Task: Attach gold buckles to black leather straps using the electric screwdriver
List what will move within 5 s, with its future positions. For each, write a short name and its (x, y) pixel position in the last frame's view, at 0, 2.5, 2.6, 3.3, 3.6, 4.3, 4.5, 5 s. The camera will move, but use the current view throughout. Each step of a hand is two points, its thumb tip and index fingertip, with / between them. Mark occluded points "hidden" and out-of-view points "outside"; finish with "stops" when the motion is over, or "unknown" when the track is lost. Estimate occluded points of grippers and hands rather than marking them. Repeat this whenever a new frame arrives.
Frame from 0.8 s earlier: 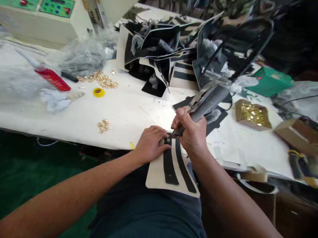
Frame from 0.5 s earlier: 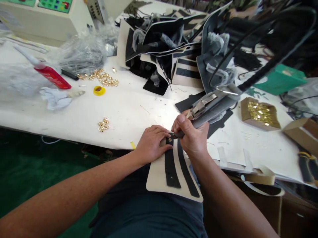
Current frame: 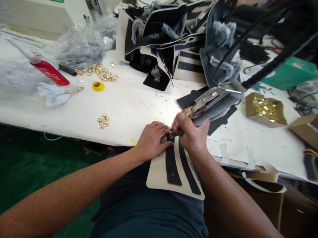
grey electric screwdriver: (211, 106) (186, 122) stops
black and beige striped leather panel with wrapped strap: (175, 169) (177, 159) (169, 165) (136, 188) (112, 176) (106, 173) stops
left hand: (174, 143)/(172, 134) (148, 152)/(143, 139) (140, 160)/(136, 146) (137, 195)/(138, 183) (109, 175)/(112, 170) (104, 176)/(101, 172) (103, 176)/(101, 172) (100, 177)/(99, 175)
right hand: (178, 112)/(181, 124) (203, 177)/(190, 157) (203, 181)/(187, 166) (134, 204)/(137, 205) (96, 130)/(106, 129) (102, 114)/(101, 115) stops

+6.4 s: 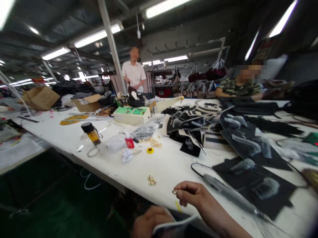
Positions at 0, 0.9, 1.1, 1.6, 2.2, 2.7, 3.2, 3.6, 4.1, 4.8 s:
black and beige striped leather panel with wrapped strap: hidden outside outside outside outside outside outside outside outside (196, 234)
gold buckle: (174, 192) outside outside outside outside outside hidden hidden hidden hidden
right hand: (175, 186)/(173, 189) outside outside outside outside outside outside (225, 213)/(226, 219) (211, 201)/(212, 202) (209, 203)/(211, 205)

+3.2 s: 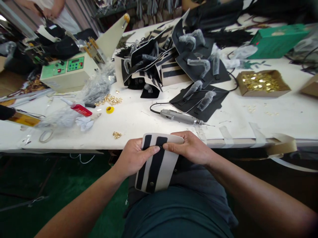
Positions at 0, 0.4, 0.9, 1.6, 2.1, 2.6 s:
black and beige striped leather panel with wrapped strap: (157, 163) (156, 157) (155, 157) (154, 154) (153, 155) (155, 157)
left hand: (160, 148)/(162, 146) (161, 135)/(161, 134) (161, 132)/(159, 131) (159, 132)/(159, 132) (157, 132)/(155, 124) (159, 132)/(160, 129)
right hand: (164, 148)/(169, 151) (163, 133)/(167, 136) (161, 130)/(164, 130) (163, 131)/(164, 132) stops

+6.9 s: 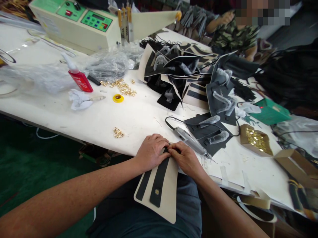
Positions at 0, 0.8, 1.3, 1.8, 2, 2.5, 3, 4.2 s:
grey electric screwdriver: (191, 141) (191, 141) (191, 141) (191, 141) (190, 140) (226, 131) (207, 132) (202, 135)
right hand: (170, 149)/(168, 151) (169, 149)/(171, 151) (171, 149)/(170, 152) (187, 143)/(186, 139) (190, 144)/(191, 137) (207, 131)/(200, 133) (181, 134)/(180, 138) (176, 139)/(178, 143)

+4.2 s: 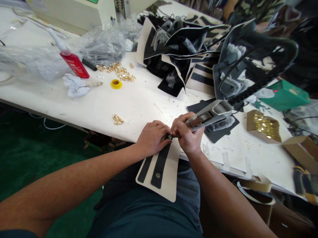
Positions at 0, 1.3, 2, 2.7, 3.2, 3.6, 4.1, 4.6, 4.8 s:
grey electric screwdriver: (205, 118) (189, 122) (194, 124) stops
black and beige striped leather panel with wrapped strap: (160, 167) (166, 163) (244, 191) (192, 140) (183, 147) (186, 150) (194, 155) (191, 161) (205, 172)
gold buckle: hidden hidden (248, 180) (198, 166) (190, 162) (192, 167) (194, 174) (193, 139) (209, 152)
left hand: (171, 140)/(170, 134) (174, 142)/(179, 128) (188, 160)/(181, 157) (189, 166)/(190, 158) (184, 158)/(183, 152) (182, 159)/(183, 156) (188, 171)/(194, 165) (191, 147)/(190, 134) (203, 158)/(199, 147)
right hand: (176, 122)/(178, 127) (191, 126)/(193, 119) (264, 195)/(265, 201) (199, 173)/(203, 165) (190, 165)/(189, 164) (191, 170)/(185, 168) (217, 167)/(214, 153) (217, 176)/(214, 171) (224, 169)/(233, 157)

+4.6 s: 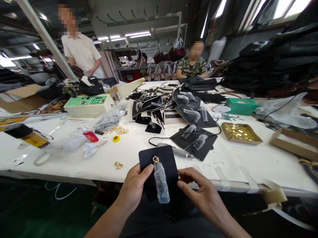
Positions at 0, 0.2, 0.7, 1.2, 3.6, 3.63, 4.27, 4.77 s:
black and beige striped leather panel with wrapped strap: (159, 175) (164, 178) (166, 182) (167, 184) hidden hidden hidden hidden
gold buckle: (156, 159) (163, 164) hidden hidden hidden hidden hidden hidden
black and beige striped leather panel with wrapped strap: hidden hidden hidden hidden hidden hidden (161, 113) (135, 163)
left hand: (153, 164)/(156, 157) (160, 169)/(163, 164) (161, 171)/(167, 166) (159, 171)/(166, 168) (156, 163)/(159, 164) (154, 163)/(158, 164) (155, 163)/(157, 165) (114, 162)/(131, 154)
right hand: (178, 181)/(177, 179) (173, 172)/(171, 162) (168, 168)/(163, 165) (166, 170)/(165, 169) (166, 145)/(165, 146) (164, 141)/(164, 141) (168, 106)/(169, 109) (148, 177)/(144, 170)

